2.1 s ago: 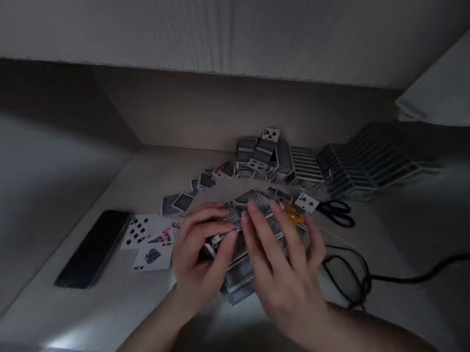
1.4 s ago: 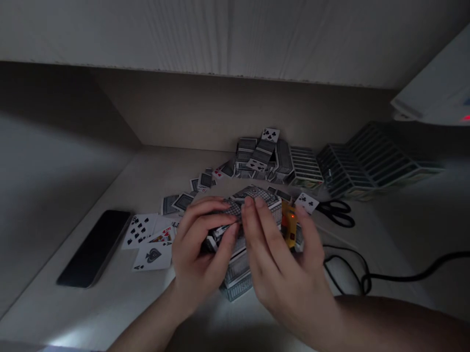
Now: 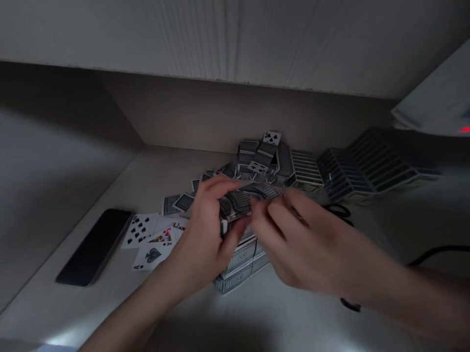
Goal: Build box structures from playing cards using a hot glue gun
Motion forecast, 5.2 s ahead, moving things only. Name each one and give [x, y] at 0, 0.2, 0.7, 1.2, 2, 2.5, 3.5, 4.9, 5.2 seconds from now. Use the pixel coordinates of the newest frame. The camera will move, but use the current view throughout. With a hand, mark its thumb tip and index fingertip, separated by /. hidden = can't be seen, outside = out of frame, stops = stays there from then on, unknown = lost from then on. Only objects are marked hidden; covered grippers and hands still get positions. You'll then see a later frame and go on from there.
playing-card box: [242, 242] [241, 241] [242, 239] [239, 237] [240, 233] [239, 231] [243, 232] [250, 231] [250, 231]
left hand: [239, 218]/[242, 187] [242, 215]/[240, 185] [239, 207]/[244, 188] [238, 207]/[243, 196] [236, 205]/[242, 200] [236, 210]/[240, 181] [240, 208]/[238, 174] [231, 207]/[240, 186] [227, 204]/[235, 189]
right hand: [264, 239]/[246, 214] [282, 231]/[251, 198] [281, 216]/[268, 188] [256, 205]/[267, 167] [261, 208]/[257, 182] [256, 208]/[253, 187] [259, 202]/[257, 191] [266, 192]/[266, 187] [267, 194]/[267, 187]

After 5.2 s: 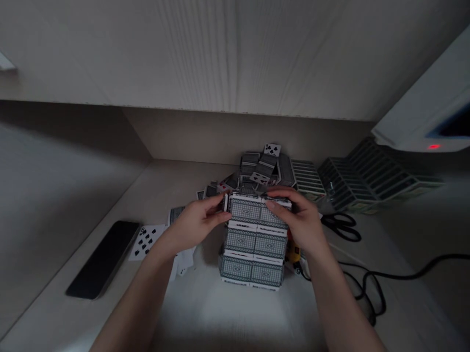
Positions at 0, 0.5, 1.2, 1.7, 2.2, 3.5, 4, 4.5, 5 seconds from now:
playing-card box: [255, 241] [251, 242] [255, 243] [255, 243] [253, 245] [217, 285] stops
left hand: [232, 214]/[239, 200] [225, 210]/[221, 216] [193, 200]/[200, 187] [232, 204]/[234, 193] [228, 206]/[230, 197] [248, 233]/[256, 234] [243, 234]/[247, 237] [242, 237]/[246, 242] [242, 235]/[246, 241]
right hand: [269, 204]/[269, 197] [268, 205]/[268, 197] [271, 205]/[272, 196] [270, 205]/[272, 198] [268, 210]/[270, 204] [259, 254]/[259, 233] [249, 232]/[246, 237] [251, 234]/[246, 241] [252, 235]/[247, 237]

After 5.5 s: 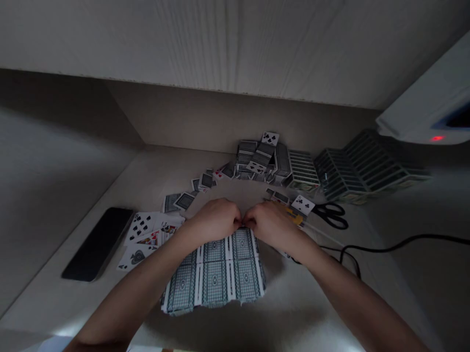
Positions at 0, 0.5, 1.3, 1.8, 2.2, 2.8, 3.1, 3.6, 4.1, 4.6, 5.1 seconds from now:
playing-card box: [214, 269] [214, 270] [216, 269] [213, 273] [213, 270] [253, 242] [252, 244] stops
left hand: [237, 223]/[239, 231] [245, 278]/[246, 231] [253, 297]/[243, 230] [237, 227]/[238, 232] [237, 226]/[252, 229] [221, 213]/[225, 202] [219, 213]/[223, 207] [219, 210]/[223, 207] [222, 210]/[223, 206] [221, 214]/[223, 205] [223, 219]/[228, 205]
right hand: [251, 223]/[245, 227] [252, 224]/[248, 230] [252, 225]/[245, 228] [251, 224]/[247, 229] [248, 298]/[259, 225] [273, 214]/[269, 202] [261, 217]/[263, 201] [260, 220]/[264, 206] stops

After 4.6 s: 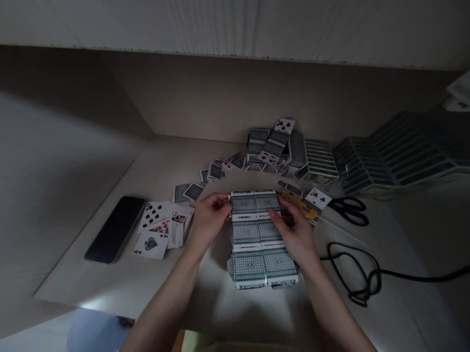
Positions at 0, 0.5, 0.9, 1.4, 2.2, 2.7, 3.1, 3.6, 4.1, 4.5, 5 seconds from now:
playing-card box: [261, 239] [261, 238] [262, 239] [262, 239] [269, 254] [258, 251] [259, 254] [261, 259] stops
yellow hot glue gun: [305, 208] [305, 208] [305, 208] [305, 208] [305, 208] [302, 209] [306, 209] [316, 196] [295, 195] [294, 196] [299, 198]
left hand: [230, 205]/[232, 197] [232, 211]/[237, 196] [232, 209]/[231, 196] [236, 209]/[236, 197] [244, 221]/[233, 192] [232, 216]/[225, 199] [234, 219]/[226, 200] [240, 219]/[231, 197] [244, 214]/[232, 196] [243, 214]/[233, 196] [246, 220]/[235, 195]
right hand: [272, 211]/[276, 200] [273, 211]/[277, 199] [275, 211]/[278, 200] [275, 211]/[280, 200] [286, 216]/[288, 200] [293, 212]/[312, 217] [297, 214]/[315, 215] [293, 217]/[319, 180] [291, 215]/[271, 185] [289, 219]/[278, 186] [296, 221]/[283, 187]

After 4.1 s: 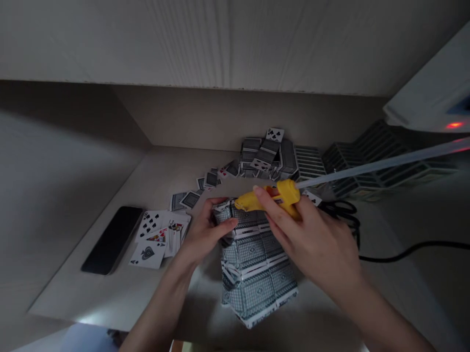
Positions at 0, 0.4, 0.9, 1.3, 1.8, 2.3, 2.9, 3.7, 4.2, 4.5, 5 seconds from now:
playing-card box: [256, 261] [252, 264] [253, 263] [253, 262] [253, 263] [253, 263] [255, 265] [255, 265] [248, 262] [248, 263] [249, 270]
yellow hot glue gun: [276, 198] [276, 201] [280, 201] [280, 204] [283, 206] [284, 209] [289, 209] [288, 215] [298, 212] [298, 210] [302, 211]
left hand: [237, 219]/[227, 203] [237, 219]/[227, 202] [239, 225]/[229, 201] [239, 224]/[229, 201] [236, 228]/[227, 201] [236, 227]/[228, 201] [240, 228]/[230, 202] [236, 210]/[230, 201] [225, 210]/[225, 203] [224, 210]/[225, 203] [229, 218]/[230, 204]
right hand: [280, 218]/[258, 191] [279, 222]/[265, 192] [285, 224]/[269, 192] [289, 228]/[270, 195] [294, 229]/[275, 195] [296, 233]/[272, 202] [294, 234]/[275, 200] [290, 238]/[276, 204] [294, 219]/[306, 203] [291, 217]/[309, 203] [261, 200]/[251, 192]

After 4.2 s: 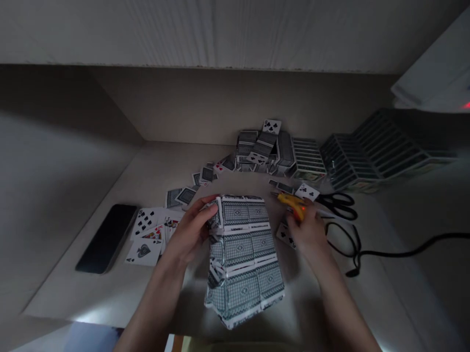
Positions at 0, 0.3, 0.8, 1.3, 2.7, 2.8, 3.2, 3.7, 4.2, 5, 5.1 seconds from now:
playing-card box: [244, 258] [244, 259] [245, 266] [244, 256] [255, 260] [255, 260] [254, 262] [253, 259] [250, 245] stops
left hand: [220, 205]/[220, 198] [219, 206]/[220, 198] [223, 214]/[225, 200] [215, 210]/[219, 201] [224, 225]/[224, 216] [224, 226]/[225, 217] [222, 225]/[228, 218] [215, 224]/[220, 201] [221, 222]/[220, 191] [241, 229]/[247, 222] [243, 227]/[248, 222]
right hand: [291, 213]/[304, 196] [288, 210]/[307, 197] [257, 194]/[247, 186] [268, 205]/[261, 189] [270, 211]/[267, 197] [271, 211]/[267, 197] [268, 213]/[266, 199] [269, 219]/[268, 204] [273, 223]/[271, 203] [269, 244]/[268, 207] [270, 244]/[269, 206]

